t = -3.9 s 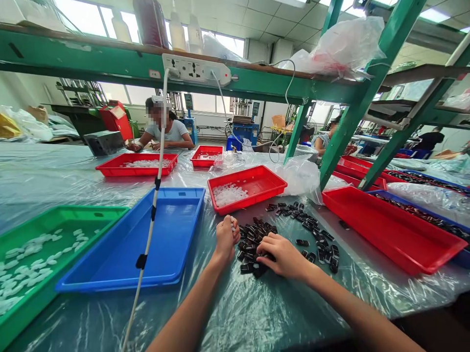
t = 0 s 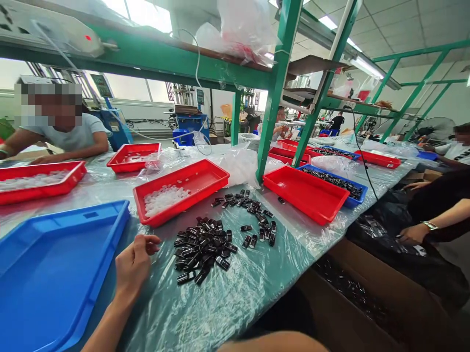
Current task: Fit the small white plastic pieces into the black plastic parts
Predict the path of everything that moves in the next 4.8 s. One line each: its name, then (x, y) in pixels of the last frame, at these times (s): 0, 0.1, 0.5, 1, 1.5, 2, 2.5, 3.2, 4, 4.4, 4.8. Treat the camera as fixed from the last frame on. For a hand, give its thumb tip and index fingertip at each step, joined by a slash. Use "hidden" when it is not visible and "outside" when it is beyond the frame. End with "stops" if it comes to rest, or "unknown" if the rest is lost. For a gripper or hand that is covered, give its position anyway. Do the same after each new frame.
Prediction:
black plastic part: hidden hidden hidden (199, 245) (184, 251) (186, 249) hidden hidden hidden hidden hidden
black plastic part: hidden hidden hidden hidden hidden hidden hidden (209, 229) (183, 240) (202, 235) hidden
left hand: (142, 233)/(157, 243) (141, 233)/(157, 243) (150, 236)/(164, 246) (189, 247)/(194, 261) (183, 254)/(184, 267) (177, 249)/(178, 261) (159, 242)/(155, 258) (175, 243)/(180, 249) (182, 252)/(179, 260) (173, 247)/(171, 256) (161, 242)/(162, 251)

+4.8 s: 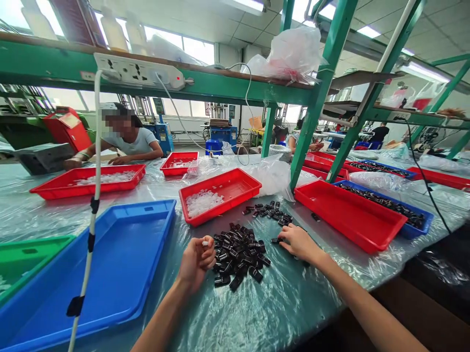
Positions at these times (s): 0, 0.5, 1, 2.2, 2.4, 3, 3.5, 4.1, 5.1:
black plastic part: hidden hidden hidden hidden hidden (219, 245) (222, 248) (248, 210) hidden
left hand: (205, 240)/(206, 248) (218, 244)/(217, 258) (224, 249)/(219, 264) (205, 236)/(203, 253) (207, 239)/(207, 251) (218, 248)/(216, 259) (220, 249)/(216, 262) (199, 238)/(195, 247) (208, 265)/(203, 268)
right hand: (279, 241)/(276, 240) (221, 246)/(217, 244) (227, 252)/(223, 250) (261, 212)/(256, 207) (253, 211)/(250, 210) (225, 246)/(218, 247) (227, 248)/(218, 248) (252, 216)/(247, 212) (221, 240)/(216, 236)

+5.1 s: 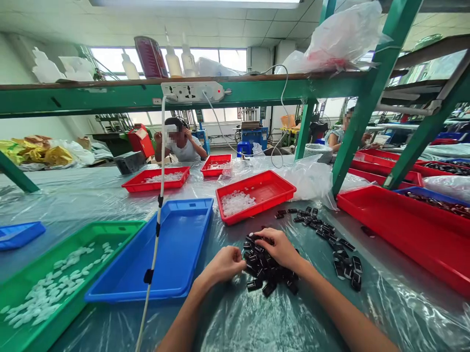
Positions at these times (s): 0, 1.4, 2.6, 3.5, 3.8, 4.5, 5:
black plastic part: (255, 238) (249, 250) (247, 246) (248, 246) (252, 246) hidden hidden
left hand: (243, 264)/(238, 266) (248, 249)/(245, 261) (244, 241)/(242, 255) (247, 246)/(245, 258) (249, 243)/(242, 255) (238, 237)/(236, 249) (240, 239)/(239, 249)
right hand: (255, 241)/(250, 237) (254, 250)/(249, 251) (251, 249)/(244, 249) (252, 249)/(247, 246) (257, 254)/(252, 242) (319, 215)/(306, 209) (297, 217)/(295, 214)

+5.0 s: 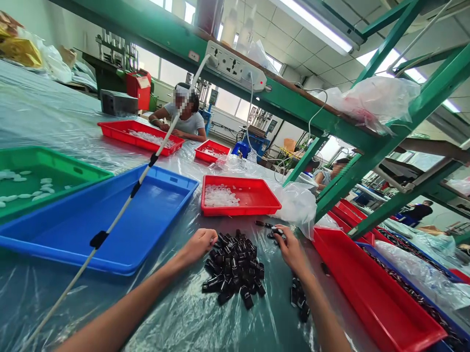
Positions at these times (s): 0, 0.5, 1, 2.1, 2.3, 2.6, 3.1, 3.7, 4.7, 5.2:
left hand: (216, 235)/(212, 244) (223, 244)/(219, 259) (223, 257)/(215, 264) (222, 249)/(215, 263) (220, 254)/(212, 263) (220, 248)/(216, 263) (227, 245)/(217, 262) (225, 253)/(215, 264) (225, 244)/(213, 260) (226, 244)/(220, 260)
right hand: (277, 234)/(275, 230) (233, 251)/(228, 253) (228, 255)/(228, 261) (229, 255)/(225, 260) (228, 257)/(225, 261) (229, 255)/(225, 260) (230, 252)/(228, 258) (229, 259)/(225, 261) (230, 257)/(230, 259) (233, 261)/(231, 247)

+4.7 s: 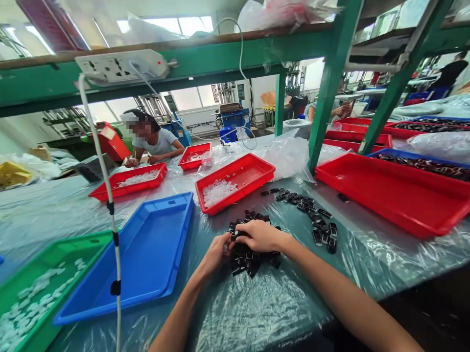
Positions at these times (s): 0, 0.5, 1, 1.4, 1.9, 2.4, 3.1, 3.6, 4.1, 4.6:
handful of small white plastic pieces: (226, 248) (223, 244) hidden hidden hidden (206, 236) (208, 239) (208, 240) (208, 239) (226, 244)
black plastic part: hidden hidden hidden hidden hidden hidden hidden (326, 241) (334, 236) (265, 239)
left hand: (230, 232)/(229, 249) (230, 232)/(233, 247) (241, 245)/(238, 257) (237, 246)/(237, 257) (234, 237)/(232, 251) (211, 229)/(210, 238) (210, 229)/(208, 229) (211, 231)/(208, 231) (211, 229)/(207, 232) (231, 231)/(227, 246)
right hand: (239, 240)/(242, 241) (242, 242)/(237, 231) (240, 236)/(235, 236) (238, 236)/(234, 233) (240, 231)/(235, 229) (241, 226)/(237, 222) (333, 236)/(328, 225) (331, 244)/(323, 240) (330, 238)/(327, 236) (260, 247)/(262, 241)

